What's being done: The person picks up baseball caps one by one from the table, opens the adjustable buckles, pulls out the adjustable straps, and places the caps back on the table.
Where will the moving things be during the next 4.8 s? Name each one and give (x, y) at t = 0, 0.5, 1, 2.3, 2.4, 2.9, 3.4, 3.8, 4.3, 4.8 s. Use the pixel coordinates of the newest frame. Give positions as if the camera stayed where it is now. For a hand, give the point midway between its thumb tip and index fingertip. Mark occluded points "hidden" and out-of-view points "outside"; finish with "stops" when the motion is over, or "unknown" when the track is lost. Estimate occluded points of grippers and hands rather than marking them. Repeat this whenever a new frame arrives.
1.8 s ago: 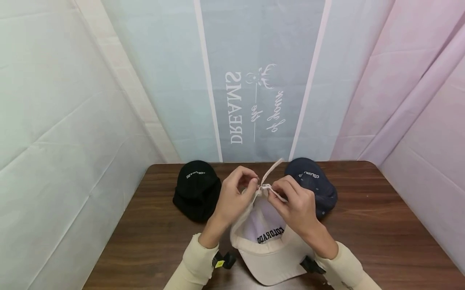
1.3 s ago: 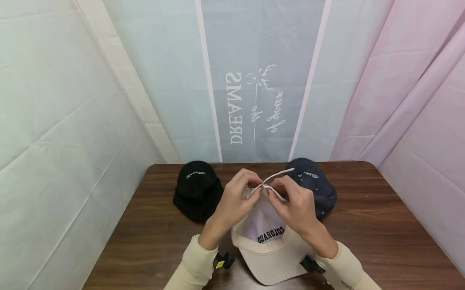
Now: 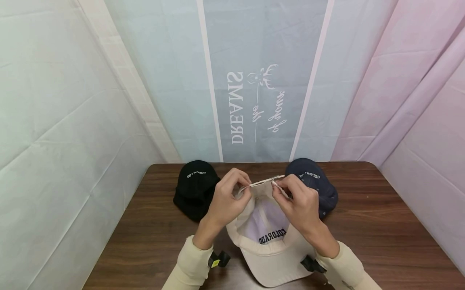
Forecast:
left hand: (251, 188) (262, 185) (266, 186) (255, 185) (255, 185) (255, 184) (250, 188) (255, 190) (251, 193) (245, 185)

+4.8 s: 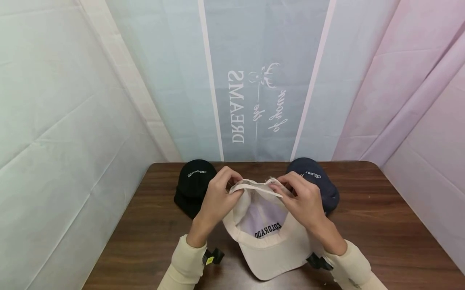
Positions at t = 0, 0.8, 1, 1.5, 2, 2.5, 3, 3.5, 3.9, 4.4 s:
white baseball cap: (267, 230) (252, 204) (253, 201) (254, 188) (260, 176) (263, 176) (260, 181) (257, 185) (257, 190) (258, 192)
left hand: (245, 185) (233, 169) (233, 168) (234, 168) (241, 173) (252, 186) (256, 198) (255, 207) (253, 216) (253, 204)
right hand: (278, 188) (278, 204) (280, 203) (284, 194) (288, 183) (293, 180) (288, 185) (285, 194) (287, 200) (280, 196)

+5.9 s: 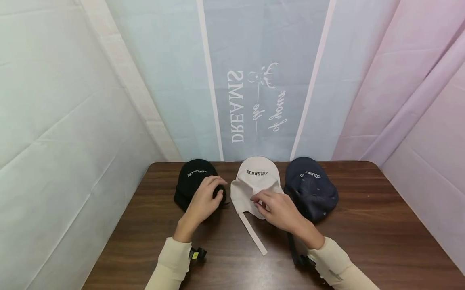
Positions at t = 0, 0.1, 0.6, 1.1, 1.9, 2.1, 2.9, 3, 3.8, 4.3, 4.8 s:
black baseball cap: (199, 188) (199, 188) (199, 188) (201, 190) (202, 188) (202, 188) (204, 188) (204, 190) (209, 185) (210, 180) (212, 180)
left hand: (227, 189) (223, 190) (211, 194) (202, 194) (200, 196) (199, 196) (207, 198) (210, 201) (203, 193) (197, 184) (195, 178)
right hand: (257, 204) (254, 205) (237, 204) (224, 195) (212, 201) (212, 203) (219, 194) (219, 192) (224, 184) (232, 186) (234, 181)

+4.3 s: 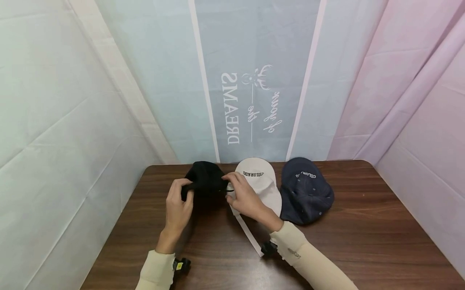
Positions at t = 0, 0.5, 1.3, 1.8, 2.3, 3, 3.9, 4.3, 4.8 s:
black baseball cap: (205, 182) (206, 182) (210, 195) (226, 210) (239, 209) (247, 216) (249, 222) stops
left hand: (192, 186) (190, 180) (192, 181) (209, 183) (224, 180) (253, 173) (255, 179) stops
right hand: (227, 187) (229, 182) (233, 178) (245, 179) (259, 176) (261, 177) (259, 181) (257, 183) (259, 185)

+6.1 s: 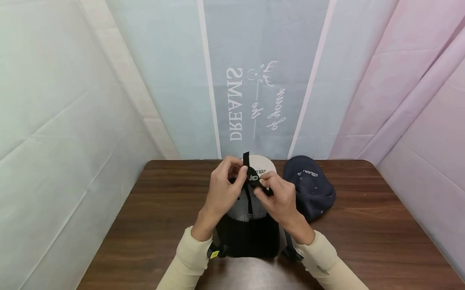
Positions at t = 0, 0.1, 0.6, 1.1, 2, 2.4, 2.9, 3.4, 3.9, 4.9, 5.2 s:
black baseball cap: (248, 216) (249, 217) (249, 218) (247, 216) (248, 215) (247, 223) (248, 226) (252, 225) (253, 225) (252, 222) (243, 217)
left hand: (249, 169) (251, 171) (258, 177) (253, 178) (247, 178) (254, 180) (250, 184) (244, 185) (243, 182) (239, 180) (229, 173)

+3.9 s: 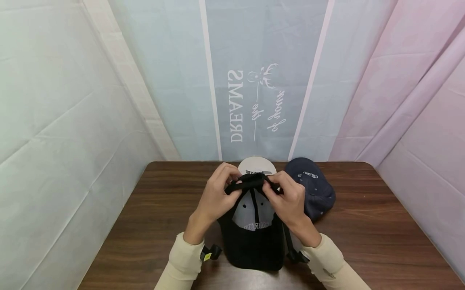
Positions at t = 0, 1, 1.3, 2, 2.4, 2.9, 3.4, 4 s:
black baseball cap: (253, 222) (252, 220) (243, 215) (220, 194) (216, 190) (216, 181) (214, 186) (206, 192)
left hand: (244, 181) (239, 179) (230, 172) (207, 159) (204, 160) (202, 170) (199, 166) (191, 169)
right hand: (270, 182) (268, 180) (262, 184) (249, 198) (248, 197) (244, 191) (244, 191) (236, 192)

